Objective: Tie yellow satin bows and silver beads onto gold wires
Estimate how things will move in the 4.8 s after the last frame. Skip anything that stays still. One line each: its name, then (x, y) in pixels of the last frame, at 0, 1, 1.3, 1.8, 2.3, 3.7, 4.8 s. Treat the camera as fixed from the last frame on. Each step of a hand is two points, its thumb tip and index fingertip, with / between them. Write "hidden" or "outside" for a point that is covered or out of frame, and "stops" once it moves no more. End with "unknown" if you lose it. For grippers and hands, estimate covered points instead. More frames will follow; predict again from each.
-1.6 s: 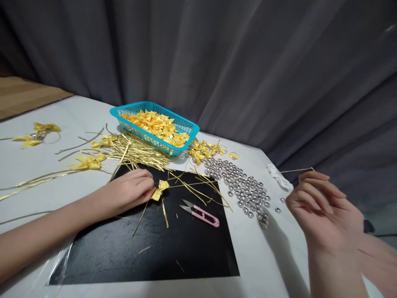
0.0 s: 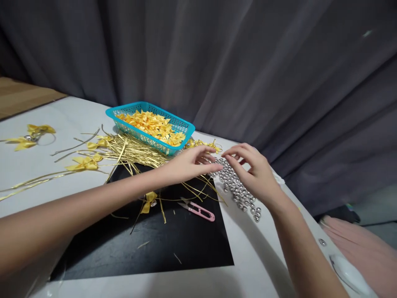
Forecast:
yellow satin bow with silver bead: (150, 201) (153, 200) (145, 210) (142, 221) (138, 220) (133, 221) (133, 219)
pink thread snips: (198, 210) (193, 206) (199, 211) (177, 212) (156, 219) (152, 224) (144, 224)
flat gold wire: (163, 209) (170, 208) (173, 205) (171, 204) (169, 201) (171, 204) (174, 203)
left hand: (220, 167)/(219, 155) (160, 203)/(162, 202) (156, 200)/(158, 210) (151, 218)/(169, 195) (142, 237)/(167, 190) (141, 234)/(168, 199) (145, 240)/(168, 203)
right hand: (228, 157)/(223, 160) (200, 210)/(196, 211) (208, 210)/(206, 219) (174, 217)/(180, 229) (156, 224)/(164, 234) (148, 231)/(160, 239) (142, 227)/(153, 236)

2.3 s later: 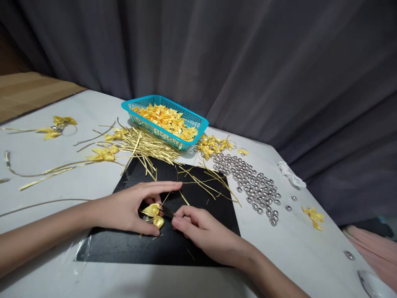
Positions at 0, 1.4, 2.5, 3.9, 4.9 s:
yellow satin bow with silver bead: (154, 214) (149, 214) (148, 213) (146, 205) (146, 202)
pink thread snips: (171, 214) (167, 220) (160, 219) (157, 214) (157, 214)
flat gold wire: (184, 198) (186, 200) (188, 200) stops
left hand: (156, 230)/(181, 186) (155, 227)/(181, 194) (159, 234)/(181, 199) (158, 237)/(180, 194) (158, 237)/(180, 194)
right hand: (170, 220)/(178, 230) (163, 226)/(174, 234) (157, 221)/(168, 232) (156, 215)/(167, 231) (158, 213)/(168, 228)

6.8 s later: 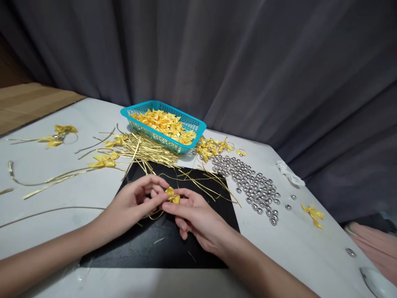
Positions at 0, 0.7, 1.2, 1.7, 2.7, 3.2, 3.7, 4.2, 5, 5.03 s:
yellow satin bow with silver bead: (172, 196) (181, 194) (179, 193) (176, 192) (177, 193) (177, 194) (178, 194) stops
flat gold wire: (153, 215) (153, 213) (156, 220) (150, 240) (154, 242) (154, 255) (148, 257) (146, 216) stops
left hand: (169, 193)/(168, 189) (162, 188)/(161, 183) (166, 196)/(164, 186) (165, 200)/(163, 192) (165, 203)/(157, 199) (164, 221)/(155, 221) (162, 227)/(155, 227) (149, 151)/(150, 160) (170, 169)/(166, 166) (173, 177)/(169, 173)
right hand: (160, 200)/(171, 191) (176, 189)/(183, 185) (164, 199)/(172, 190) (170, 196)/(173, 197) (168, 194)/(173, 200) (169, 189)/(175, 194) (176, 189)/(181, 197) (204, 190)/(204, 192) (199, 192)/(198, 191) (196, 192)/(196, 191)

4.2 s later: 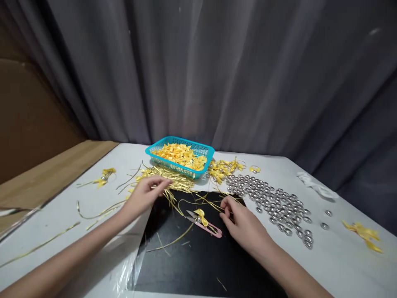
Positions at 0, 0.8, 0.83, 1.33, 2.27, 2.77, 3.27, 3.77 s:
yellow satin bow with silver bead: (201, 217) (201, 217) (201, 217) (201, 215) (205, 224) (152, 198) (118, 181) hidden
left hand: (171, 182)/(172, 189) (189, 195)/(185, 192) (192, 202)/(188, 198) (202, 220)/(204, 212) (209, 230)/(203, 227) (142, 186)/(142, 186) (119, 181)/(118, 179) (149, 195)/(148, 193)
right hand: (222, 213)/(223, 215) (218, 215)/(217, 215) (215, 216)/(215, 215) (205, 219)/(208, 225) (205, 223)/(210, 221) (217, 217)/(217, 228) (213, 220)/(213, 233) (213, 227)/(210, 221)

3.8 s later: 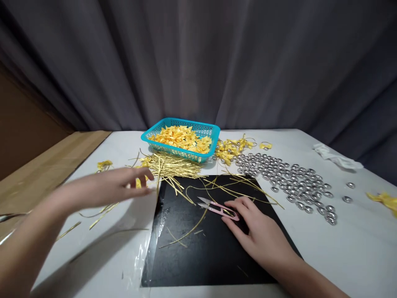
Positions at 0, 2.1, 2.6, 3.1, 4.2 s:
pink thread snips: (220, 209) (227, 215) stops
flat gold wire: (187, 233) hidden (185, 219) (191, 230) (188, 232)
left hand: (152, 189)/(150, 185) (182, 218)/(183, 216) (181, 219)/(177, 219) (186, 228)/(182, 236) (184, 222)/(187, 225)
right hand: (226, 214)/(222, 207) (244, 205)/(245, 209) (247, 200)/(249, 207) (256, 202)/(246, 198) (268, 192)/(268, 189)

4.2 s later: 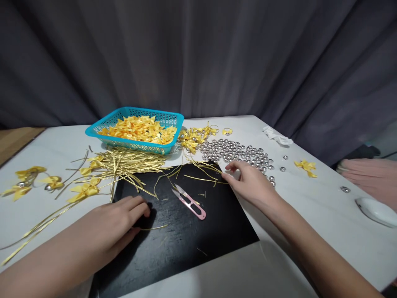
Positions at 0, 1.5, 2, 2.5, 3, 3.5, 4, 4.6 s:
flat gold wire: (148, 229) (145, 229) (145, 229) (143, 224) (147, 205) (152, 198) stops
left hand: (141, 221)/(149, 221) (115, 250)/(146, 216) unknown
right hand: (226, 173)/(227, 170) (230, 178)/(227, 180) (231, 177)/(227, 180) (229, 169)/(225, 168) (230, 167)/(227, 164) (211, 180)/(209, 171) (206, 186)/(205, 171) (211, 178)/(207, 169)

